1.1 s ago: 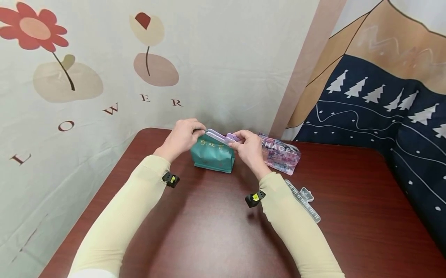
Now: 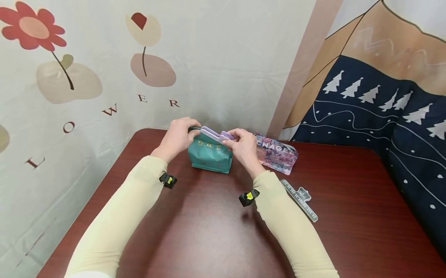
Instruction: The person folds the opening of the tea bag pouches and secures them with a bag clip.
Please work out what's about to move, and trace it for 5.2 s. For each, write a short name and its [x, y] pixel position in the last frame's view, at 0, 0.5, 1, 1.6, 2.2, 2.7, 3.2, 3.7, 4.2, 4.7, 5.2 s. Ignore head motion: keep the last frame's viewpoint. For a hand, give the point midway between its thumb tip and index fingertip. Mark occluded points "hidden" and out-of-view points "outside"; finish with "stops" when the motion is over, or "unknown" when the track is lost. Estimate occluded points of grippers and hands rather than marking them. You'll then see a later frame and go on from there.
teal tea pouch: [210, 154] [210, 153] [211, 152] [211, 152] [212, 153] [213, 153] [214, 153] [216, 155] [220, 157] [211, 150] [211, 150]
left hand: [194, 130] [194, 131] [195, 131] [195, 131] [195, 130] [196, 130] [198, 132] [202, 134] [209, 137] [224, 144] [239, 150]
right hand: [218, 138] [219, 138] [217, 138] [216, 137] [216, 137] [218, 139] [220, 140] [232, 148] [248, 156] [261, 157] [275, 155]

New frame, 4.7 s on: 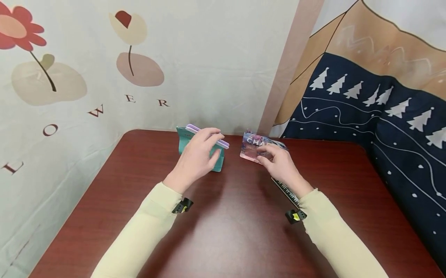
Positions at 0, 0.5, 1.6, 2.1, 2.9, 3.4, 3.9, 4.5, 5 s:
pink and purple patterned tea pouch: [259, 148] [262, 149] [264, 149] [266, 151] [269, 151] [271, 151] [272, 153] [272, 154] [272, 156]
left hand: [215, 143] [229, 148] [250, 146] [256, 146] [261, 146] [262, 146] [265, 145] [269, 147] [269, 148]
right hand: [252, 155] [265, 152] [280, 149] [281, 148] [279, 149] [278, 150] [277, 151] [275, 152] [274, 152]

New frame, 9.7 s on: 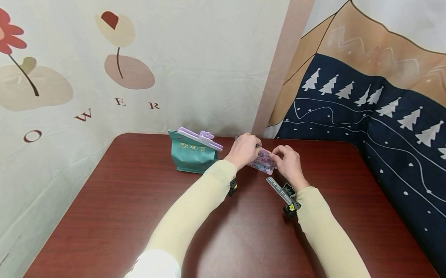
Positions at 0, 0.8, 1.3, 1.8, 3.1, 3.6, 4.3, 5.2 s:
piano-key patterned bag clip: [284, 193] [284, 193] [284, 193] [284, 193] [285, 195] [286, 196] [290, 194] [290, 181]
right hand: [266, 155] [269, 157] [274, 162] [279, 172] [287, 193] [289, 195] [288, 194] [290, 184]

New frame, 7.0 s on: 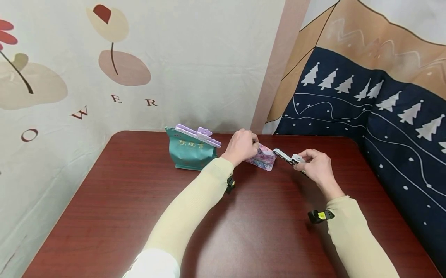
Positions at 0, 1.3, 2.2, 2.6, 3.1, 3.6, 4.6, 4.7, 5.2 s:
piano-key patterned bag clip: [293, 161] [290, 167] [287, 166] [285, 166] [285, 166] [284, 164] [281, 163] stops
right hand: [291, 162] [289, 166] [285, 165] [283, 164] [284, 165] [282, 163] [280, 161] [279, 161] [277, 159]

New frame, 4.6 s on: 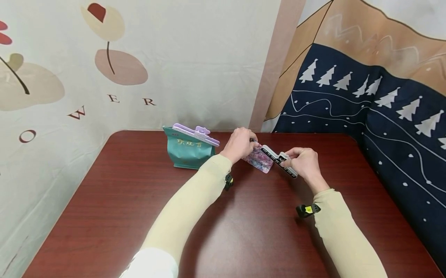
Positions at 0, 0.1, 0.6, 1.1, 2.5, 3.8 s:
piano-key patterned bag clip: [279, 161] [280, 161] [277, 159] [275, 159] [274, 157] [269, 153]
right hand: [278, 159] [278, 160] [275, 157] [274, 157] [272, 155] [268, 151]

